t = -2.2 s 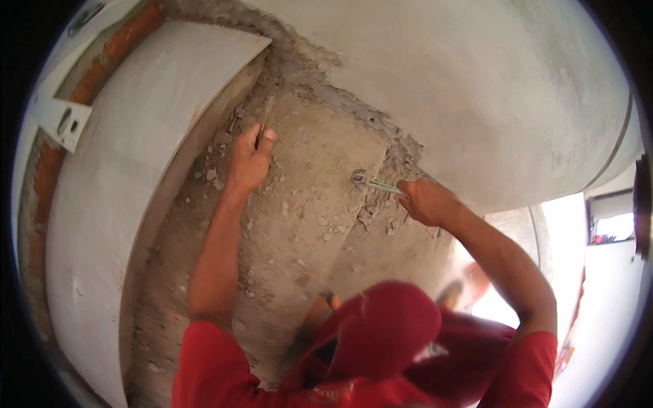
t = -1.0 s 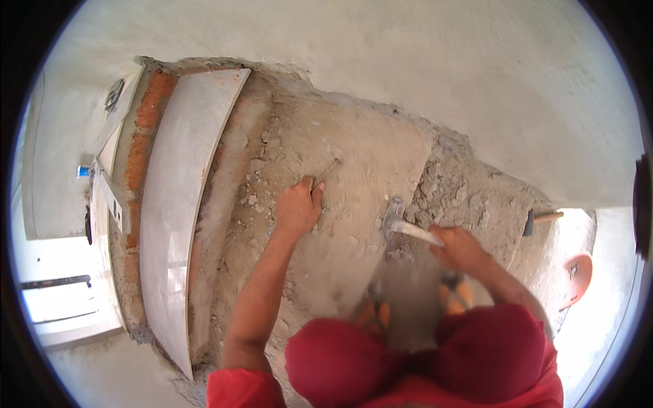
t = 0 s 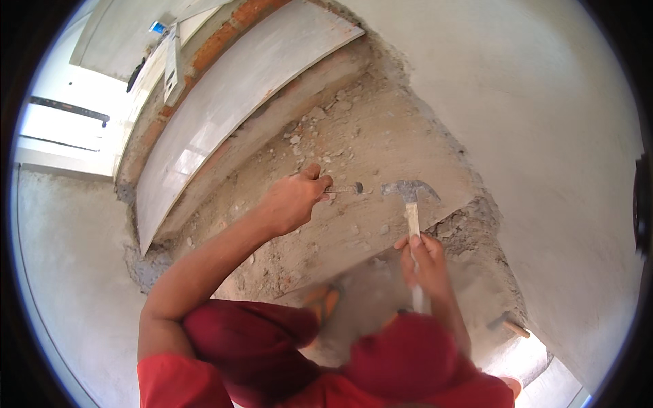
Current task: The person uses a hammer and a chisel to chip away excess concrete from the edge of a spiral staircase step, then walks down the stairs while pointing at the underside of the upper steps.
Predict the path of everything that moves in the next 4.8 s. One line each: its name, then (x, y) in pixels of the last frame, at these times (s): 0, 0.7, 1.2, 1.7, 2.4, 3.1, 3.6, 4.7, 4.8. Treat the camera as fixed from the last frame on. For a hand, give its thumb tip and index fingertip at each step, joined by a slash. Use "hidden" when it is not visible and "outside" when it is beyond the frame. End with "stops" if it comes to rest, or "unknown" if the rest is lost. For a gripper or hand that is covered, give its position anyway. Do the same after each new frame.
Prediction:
claw hammer with white and green handle: (413, 221) (411, 247) (498, 274) (214, 60) (205, 91) (218, 109) (200, 111) (211, 82) (213, 66)
thin steel chisel: (335, 191) (288, 57) (311, 83) (337, 70) (328, 73) (344, 63) (337, 55) (341, 43) (340, 40)
left hand: (324, 198)/(323, 187) (296, 51)/(301, 52) (314, 71)/(321, 69) (339, 60)/(345, 59) (331, 62)/(335, 62) (349, 59)/(348, 57) (344, 51)/(343, 52) (347, 35)/(347, 48) (349, 35)/(346, 54)
right hand: (415, 238)/(401, 251) (405, 269)/(403, 272) (462, 316)/(466, 320) (220, 146)/(249, 129) (200, 109)/(186, 87) (216, 106)/(217, 87) (199, 109)/(200, 89) (206, 89)/(214, 67) (217, 72)/(222, 49)

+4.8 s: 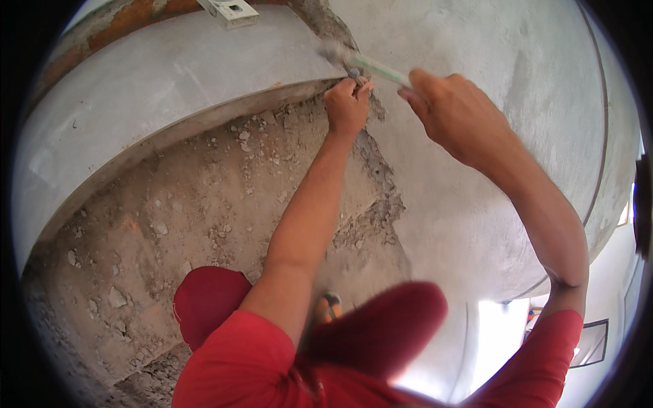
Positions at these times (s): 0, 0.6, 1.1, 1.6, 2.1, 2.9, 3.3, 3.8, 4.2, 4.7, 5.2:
claw hammer with white and green handle: (377, 68) (403, 78) (463, 26) (421, 75) (457, 64) (338, 251) (333, 245) (326, 247) (316, 239) stops
thin steel chisel: (360, 82) (369, 79) (371, 76) (376, 78) (376, 75) (304, 157) (322, 106) (338, 139) (341, 166) stops
left hand: (370, 83)/(358, 92) (381, 83)/(366, 91) (383, 84)/(371, 86) (386, 85)/(372, 86) (390, 81)/(381, 82) (311, 139)/(307, 147) (340, 109)/(336, 114) (343, 133)/(341, 136) (348, 163)/(341, 162) (351, 160)/(344, 167) (349, 159)/(340, 167)
right hand: (413, 96)/(432, 97) (424, 96)/(440, 103) (444, 79)/(454, 95) (441, 100)/(453, 112) (457, 106)/(463, 125) (332, 263)/(333, 274) (328, 254)/(327, 267) (319, 255)/(318, 268) (313, 251)/(309, 263) (310, 248)/(308, 261) (311, 246)/(310, 260)

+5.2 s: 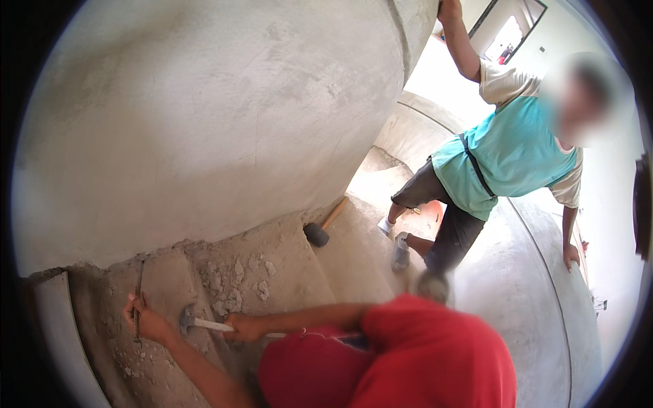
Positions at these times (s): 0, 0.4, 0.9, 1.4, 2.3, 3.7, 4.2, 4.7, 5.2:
claw hammer with white and green handle: (212, 325) (212, 325) (212, 324) (213, 325) (213, 325) (246, 292) (203, 287) (217, 301) (218, 300)
thin steel chisel: (138, 301) (138, 300) (140, 302) (139, 303) (139, 301) (153, 311) (169, 296) (184, 283) (182, 283)
left hand: (130, 293)/(141, 298) (131, 292)/(141, 297) (131, 293)/(140, 298) (131, 293)/(140, 299) (131, 293)/(140, 300) (123, 294)/(140, 303) (154, 265)/(168, 241) (172, 273)/(182, 263) (171, 273)/(182, 264)
right hand: (221, 334)/(238, 336) (221, 335)/(237, 336) (221, 335)/(236, 336) (221, 336)/(236, 337) (221, 335)/(236, 336) (253, 306)/(259, 301) (224, 299)/(227, 285) (235, 312)/(245, 305) (235, 312)/(246, 305)

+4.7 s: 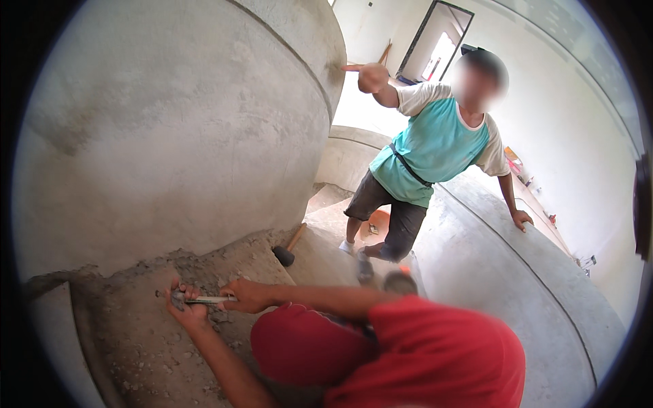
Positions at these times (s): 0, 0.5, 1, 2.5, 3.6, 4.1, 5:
right hand: (223, 307)/(230, 303) (223, 307)/(231, 304) (223, 304)/(230, 297) (389, 70)/(390, 63) (497, 381)/(490, 393) (426, 246)/(417, 258) (452, 277)/(448, 284)

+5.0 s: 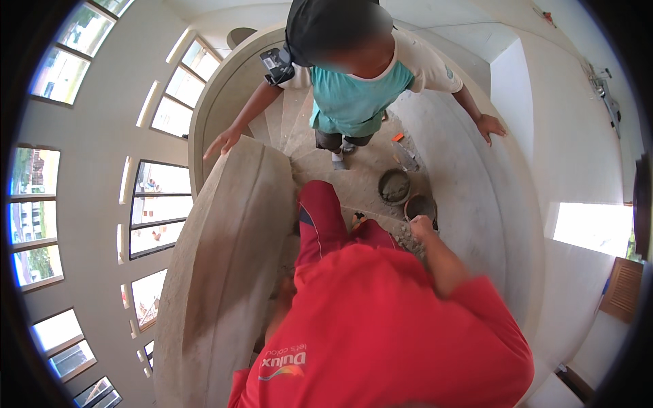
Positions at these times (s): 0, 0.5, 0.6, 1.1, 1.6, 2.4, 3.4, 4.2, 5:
left hand: (300, 274)/(306, 276) (348, 227)/(353, 230) (330, 221)/(335, 225) (289, 216)/(293, 219) (290, 213)/(294, 216) (308, 209)/(312, 210) (296, 175)/(300, 175) (279, 154)/(282, 154) (227, 115)/(228, 115)
right hand: (411, 222)/(410, 225) (413, 222)/(415, 220) (409, 216)/(410, 213) (391, 137)/(392, 140) (445, 104)/(446, 106) (329, 111)/(330, 111) (295, 99)/(298, 99) (284, 94)/(288, 93) (273, 26)/(278, 22)

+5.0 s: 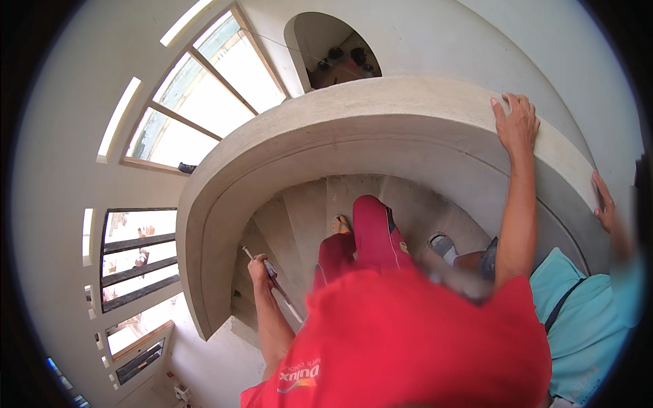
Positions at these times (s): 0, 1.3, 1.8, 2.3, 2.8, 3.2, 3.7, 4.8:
claw hammer with white and green handle: (283, 293) (228, 210) (224, 215) (224, 210) (216, 216) (222, 210) (228, 210) (237, 203)
thin steel chisel: (254, 260) (218, 178) (214, 183) (214, 178) (210, 184) (216, 175) (216, 171) (221, 169)
left hand: (262, 256)/(264, 259) (228, 165)/(226, 177) (225, 172)/(221, 187) (224, 167)/(223, 183) (218, 172)/(218, 189) (222, 167)/(221, 182) (221, 165)/(224, 173) (223, 160)/(225, 170)
right hand: (494, 101)/(505, 96) (477, 93)/(482, 92) (432, 137)/(432, 138) (418, 156)/(411, 153) (376, 153)/(376, 150) (380, 154)/(382, 148) stops

